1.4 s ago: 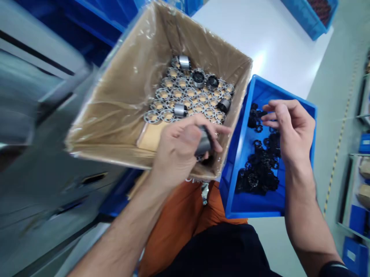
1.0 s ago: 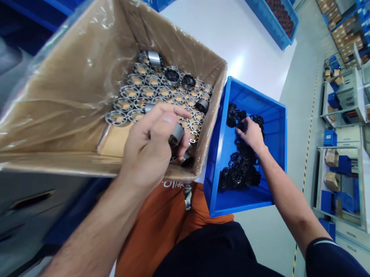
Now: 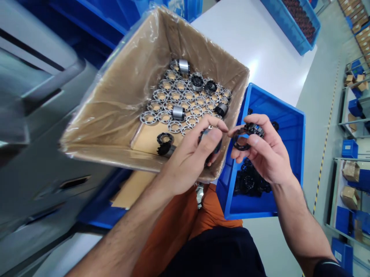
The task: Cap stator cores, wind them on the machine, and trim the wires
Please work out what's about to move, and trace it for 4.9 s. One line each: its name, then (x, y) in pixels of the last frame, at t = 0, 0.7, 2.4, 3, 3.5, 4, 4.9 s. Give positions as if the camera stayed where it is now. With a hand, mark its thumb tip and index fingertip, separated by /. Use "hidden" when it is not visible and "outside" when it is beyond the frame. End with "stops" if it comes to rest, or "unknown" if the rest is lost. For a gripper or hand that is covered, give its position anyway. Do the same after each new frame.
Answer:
silver stator core: (209, 140) (216, 141) hidden (165, 151) stops
silver stator core: hidden hidden (202, 146) (202, 146) (212, 136) (217, 140) (217, 140)
black plastic end cap: (242, 141) (228, 140) hidden hidden hidden hidden hidden
black plastic end cap: hidden hidden hidden (255, 156) (261, 149) (226, 137) (219, 140)
black plastic end cap: hidden hidden hidden hidden hidden (251, 139) (242, 129)
left hand: (222, 131)/(225, 136) (210, 126)/(226, 133) unknown
right hand: (245, 139)/(240, 122) (225, 138)/(226, 138) (258, 141)/(259, 137) (251, 162)/(250, 149) (259, 145)/(250, 139) (229, 133)/(215, 122) (223, 137)/(215, 142)

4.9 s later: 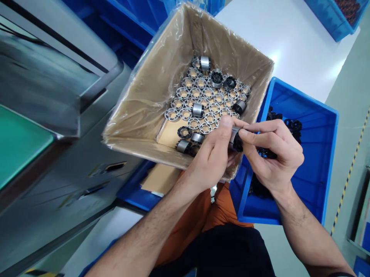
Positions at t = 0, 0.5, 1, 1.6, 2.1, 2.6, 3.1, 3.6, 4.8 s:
silver stator core: (234, 138) (230, 138) (235, 128) (231, 137) (234, 137) (234, 140) (182, 126) (152, 146) hidden
black plastic end cap: (239, 140) (226, 145) hidden hidden hidden hidden hidden hidden hidden
black plastic end cap: (265, 129) (260, 124) (263, 126) (240, 137) (241, 139) (240, 141) (175, 126) hidden hidden
left hand: (233, 114)/(249, 135) (239, 103)/(235, 133) (240, 107)/(245, 117) (235, 108)/(245, 127) (236, 113)/(247, 130) (234, 114)/(251, 135) (207, 134)/(197, 121) (174, 205)/(171, 195) (140, 222)/(145, 220)
right hand: (243, 137)/(235, 143) (259, 129)/(255, 102) (253, 135)/(264, 121) (231, 153)/(240, 128) (233, 154)/(238, 141) (236, 150)/(238, 144) (233, 146)/(246, 120) (227, 137)/(225, 127) (184, 166)/(172, 153)

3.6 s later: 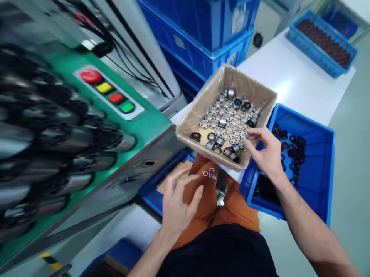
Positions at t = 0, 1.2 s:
left hand: (198, 184)/(197, 176) (170, 197)/(172, 199)
right hand: (242, 136)/(241, 130) (211, 154)/(204, 144)

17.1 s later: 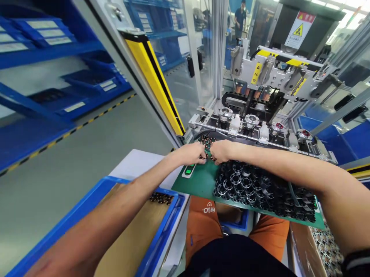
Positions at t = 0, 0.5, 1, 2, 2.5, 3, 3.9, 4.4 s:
red-wire wound stator: (279, 126) (278, 126) (278, 126) (206, 143) (205, 158) (203, 163) stops
red-wire wound stator: (305, 134) (305, 134) (302, 132) (271, 127) (210, 163) stops
black capped stator core: hidden hidden hidden hidden hidden (230, 174) (195, 182) (196, 185)
black capped stator core: hidden hidden hidden hidden hidden (249, 181) (339, 222) hidden
left hand: (212, 159)/(207, 155) (224, 142)/(226, 138) (280, 132)/(276, 125) (215, 150)/(204, 152) (204, 169)/(202, 167) (237, 183)/(237, 179) (204, 186)/(197, 178) (203, 185)/(198, 178)
right hand: (213, 166)/(213, 159) (265, 124)/(260, 120) (296, 139)/(298, 135) (270, 136)/(268, 138) (208, 171)/(209, 164) (247, 187)/(249, 185) (331, 221)/(339, 215) unknown

